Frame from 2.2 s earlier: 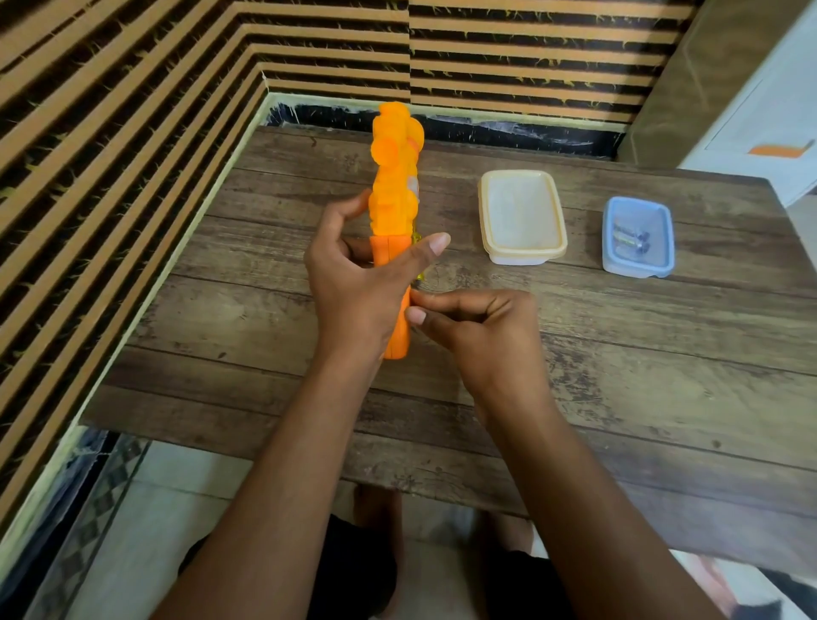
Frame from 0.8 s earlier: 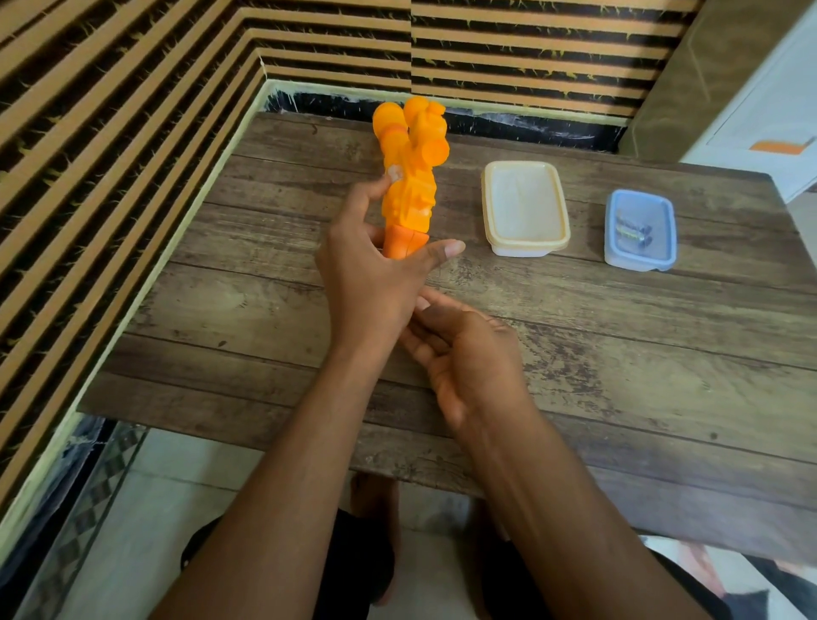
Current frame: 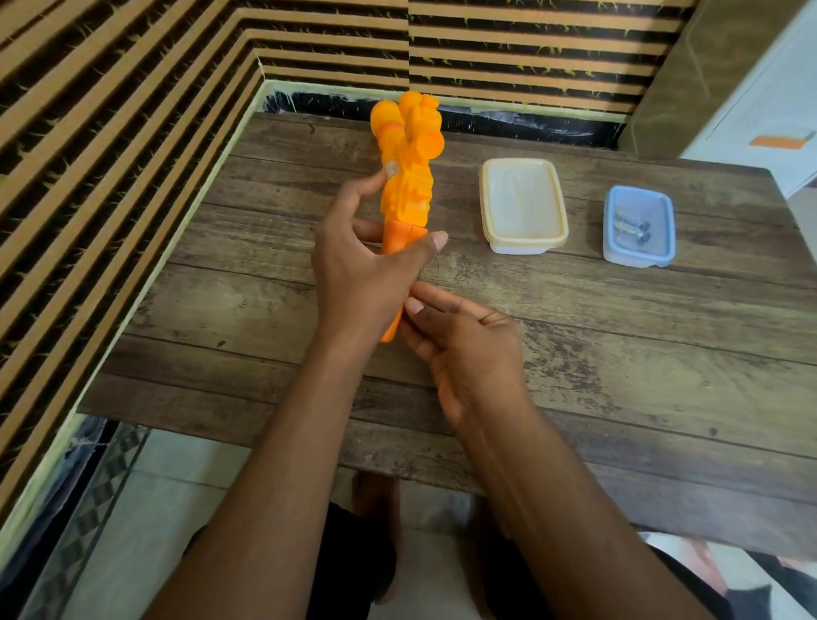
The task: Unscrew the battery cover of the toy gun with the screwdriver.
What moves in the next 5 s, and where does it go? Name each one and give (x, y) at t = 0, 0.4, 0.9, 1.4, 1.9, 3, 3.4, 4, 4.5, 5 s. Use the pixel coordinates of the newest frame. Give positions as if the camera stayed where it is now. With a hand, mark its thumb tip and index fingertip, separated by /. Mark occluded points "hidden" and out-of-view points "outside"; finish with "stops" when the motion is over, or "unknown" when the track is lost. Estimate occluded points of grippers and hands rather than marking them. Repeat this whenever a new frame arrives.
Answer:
orange toy gun: (407, 202) (412, 200) (422, 198) (423, 199) (424, 198) (410, 189) (402, 194) (343, 229) (339, 236) (351, 233)
tiny metal screw: hidden hidden hidden hidden hidden (418, 300) (421, 292) (478, 352) hidden hidden
left hand: (443, 229)/(388, 172) (447, 234)/(395, 173) (458, 235)/(410, 172) (460, 238)/(413, 176) (460, 234)/(411, 175) (446, 218)/(390, 172) (440, 213)/(385, 181) (372, 241)/(346, 228) (367, 247)/(347, 236) (379, 251)/(369, 245)
right hand: (407, 310)/(405, 291) (410, 316)/(404, 292) (419, 318)/(411, 290) (417, 319)/(407, 290) (415, 319)/(406, 290) (420, 315)/(413, 293) (422, 307)/(430, 294) (485, 356)/(502, 336) (477, 304)/(495, 322) (415, 331)/(417, 296)

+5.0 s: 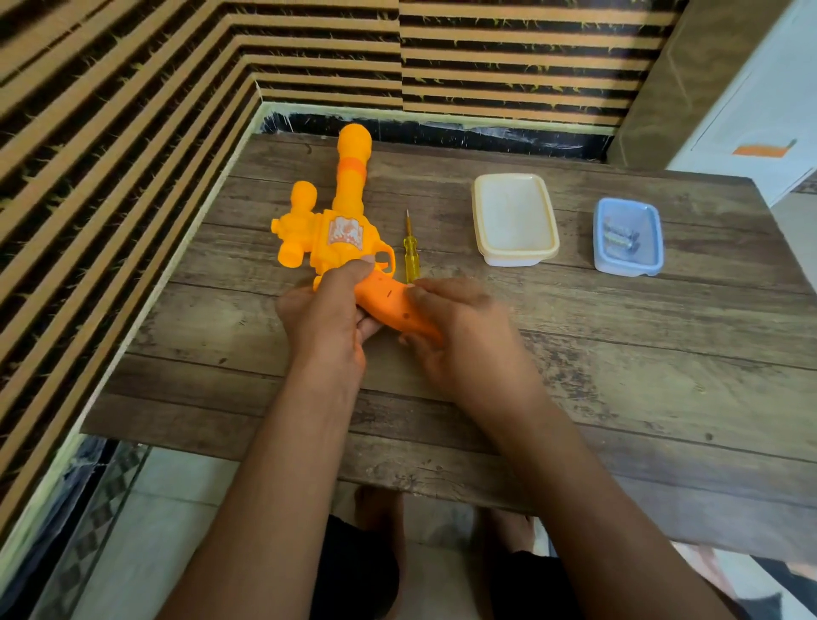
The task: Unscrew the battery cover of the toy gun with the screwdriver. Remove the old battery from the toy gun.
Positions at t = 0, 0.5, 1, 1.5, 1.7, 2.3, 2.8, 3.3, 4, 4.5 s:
orange toy gun: (347, 248) (348, 247) (346, 247) (347, 244) (351, 246) (350, 247) (350, 247) (339, 246) (326, 243) (326, 242)
orange battery cover: (403, 308) (404, 305) (404, 303) (447, 298) (501, 306) (501, 322) (510, 327) (515, 327) (523, 326) (523, 326)
white AA battery: hidden hidden hidden (410, 302) (415, 302) (414, 304) (414, 303) (399, 307) (383, 307) (383, 308)
white AA battery: hidden hidden hidden (408, 314) (413, 313) (411, 316) (410, 315) (395, 317) (378, 318) (378, 319)
left hand: (375, 265)/(365, 260) (381, 265)/(365, 264) (382, 266)/(366, 264) (382, 263)/(363, 258) (384, 265)/(368, 259) (382, 264)/(364, 254) (383, 263)/(366, 258) (368, 260)/(350, 259) (351, 259)/(328, 259) (350, 261)/(331, 260)
right hand: (412, 341)/(412, 308) (414, 351)/(416, 327) (409, 337)/(408, 325) (461, 317)/(452, 307) (510, 315)/(508, 309) (507, 333)/(506, 335) (513, 342)/(504, 331) (481, 312)/(452, 289) (460, 298)/(440, 286) (476, 264)/(455, 254)

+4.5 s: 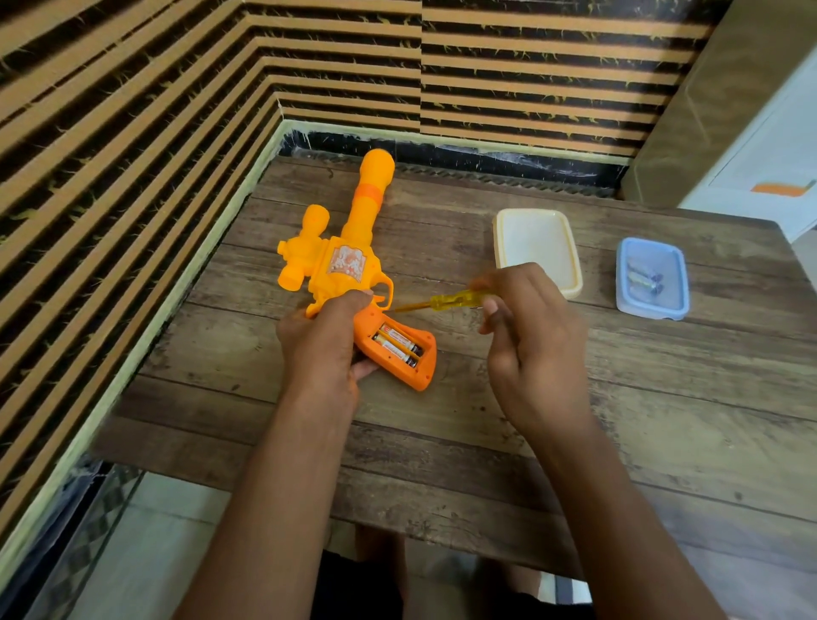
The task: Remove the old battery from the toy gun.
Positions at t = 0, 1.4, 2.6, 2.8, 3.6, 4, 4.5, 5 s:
yellow screwdriver: (447, 302) (400, 313) (363, 252) (381, 236) (426, 291) (462, 254) (447, 270) (442, 263)
white AA battery: (401, 340) (397, 339) (405, 335) (403, 331) (406, 325) (441, 285) (424, 293) (439, 282)
left hand: (370, 292)/(351, 289) (347, 282)/(351, 285) stops
right hand: (500, 304)/(479, 293) (432, 326)/(389, 296) (361, 242)/(339, 220) (385, 223)/(362, 182) (393, 315)/(398, 311) (434, 279)/(432, 274) (427, 297)/(432, 297) (457, 287)/(427, 245)

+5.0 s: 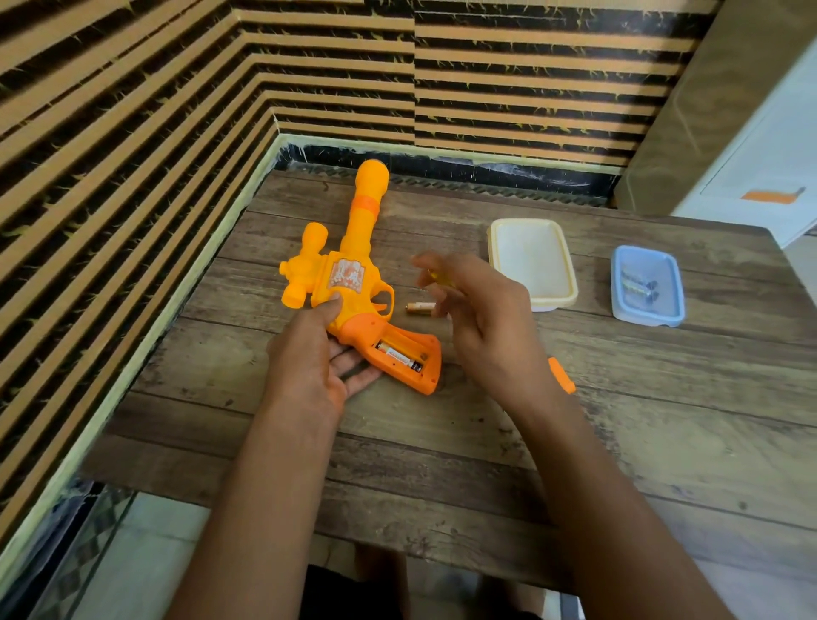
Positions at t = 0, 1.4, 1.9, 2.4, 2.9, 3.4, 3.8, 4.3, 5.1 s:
yellow screwdriver: (438, 276) (421, 316) (430, 315) (475, 325) (467, 319) (435, 300) (474, 316) (484, 312) (490, 295)
white AA battery: (400, 357) (398, 355) (403, 355) (400, 353) (405, 354) (406, 356) (404, 355) (401, 352) (418, 359)
right hand: (453, 299)/(422, 258) (419, 312)/(407, 302) (426, 309)/(422, 289) (464, 324)/(480, 315) (461, 320)/(469, 311) (434, 287)/(423, 270) (485, 290)/(494, 286) (501, 289)/(515, 283) (516, 260)/(522, 242)

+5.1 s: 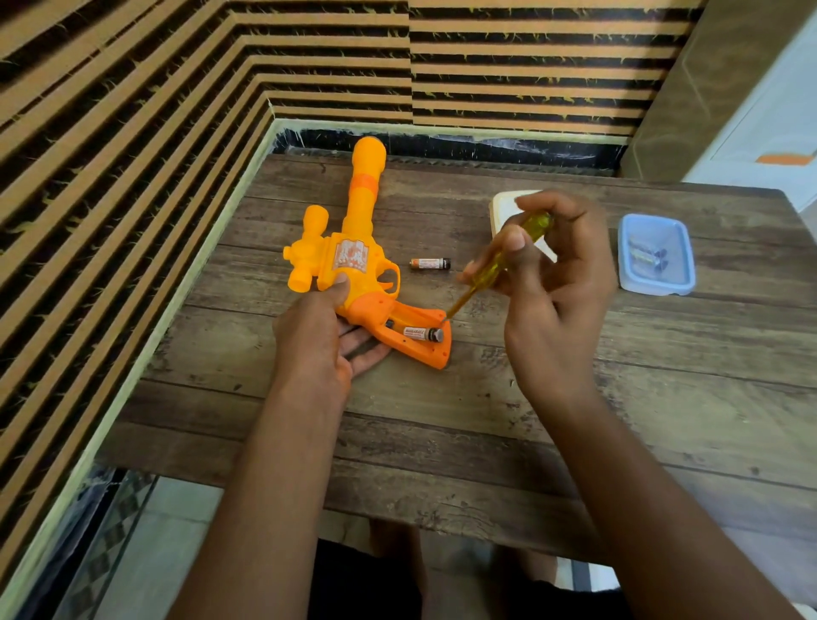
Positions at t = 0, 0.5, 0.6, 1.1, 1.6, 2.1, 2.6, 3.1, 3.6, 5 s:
orange toy gun: (351, 267) (352, 267) (352, 267) (350, 258) (340, 251) (298, 246) (291, 245) (328, 236) (328, 218) (368, 226)
yellow screwdriver: (494, 267) (432, 287) (440, 290) (439, 262) (420, 253) (376, 234) (394, 220) stops
white AA battery: (423, 334) (419, 333) (420, 332) (416, 296) (408, 294) stops
white AA battery: hidden hidden hidden hidden hidden hidden hidden (400, 321) (414, 300) hidden
left hand: (352, 279)/(351, 283) (349, 275)/(351, 279) (350, 277)/(350, 281) (343, 253)/(343, 312) (338, 250)/(342, 307) (299, 247)/(311, 297) (285, 246)/(302, 296) (321, 247)/(344, 291) (331, 239)/(323, 236) (435, 252)/(330, 167)
right hand: (519, 229)/(525, 210) (412, 329)/(423, 319) (419, 329)/(433, 321) (418, 288)/(433, 286) (446, 279)/(412, 235) (387, 236)/(369, 233) (405, 227)/(380, 208) (448, 238)/(429, 281) (441, 240)/(441, 310) (391, 344)/(367, 336)

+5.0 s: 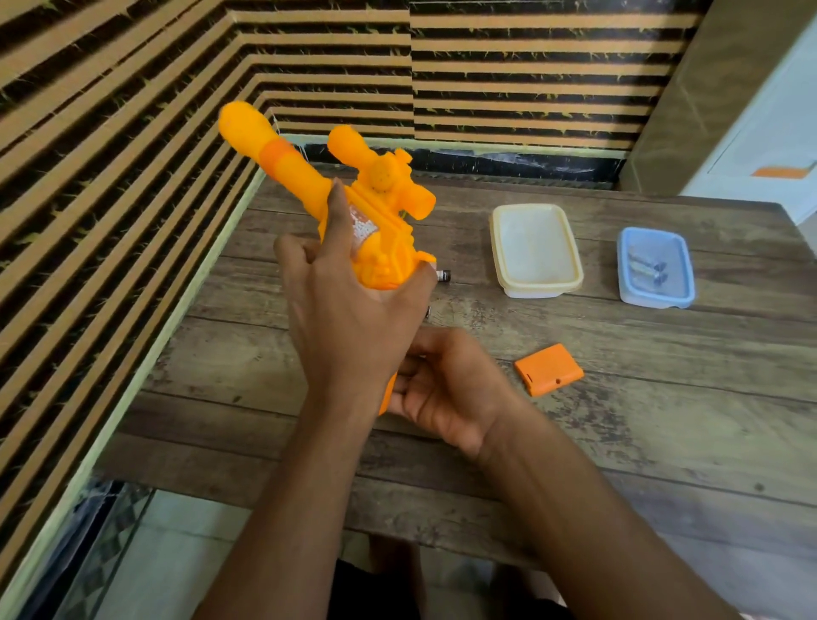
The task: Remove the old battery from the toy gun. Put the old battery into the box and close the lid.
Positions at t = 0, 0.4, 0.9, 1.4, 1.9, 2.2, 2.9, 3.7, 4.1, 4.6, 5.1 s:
orange toy gun: (366, 236) (344, 236) (306, 277) (294, 300) (297, 302) (289, 309) (299, 310) stops
white AA battery: hidden (404, 340) (422, 330) (413, 335) (407, 329) (407, 326) (409, 300) hidden hidden hidden hidden
white box with cream lid: (536, 249) (536, 249) (536, 249) (536, 249) (536, 249) (536, 249) (536, 249) (502, 229) (451, 244) (455, 248) (445, 244)
left hand: (432, 262)/(329, 180) (408, 233)/(296, 171) (304, 279)/(319, 264) (303, 294)/(301, 286) (301, 299)/(299, 333) (297, 305)/(278, 352) (430, 280)/(417, 269) (465, 255)/(464, 247) (436, 247)/(428, 223) (459, 262)/(430, 224) (423, 242)/(432, 232)
right hand: (389, 353)/(365, 345) (391, 359)/(374, 346) (427, 340)/(419, 321) (417, 335)/(414, 316) (429, 333)/(422, 324) (424, 329)/(425, 323) (490, 297)/(499, 267) (515, 248)/(526, 225) (482, 265)/(486, 252) (511, 251)/(504, 275) (516, 271)/(506, 249)

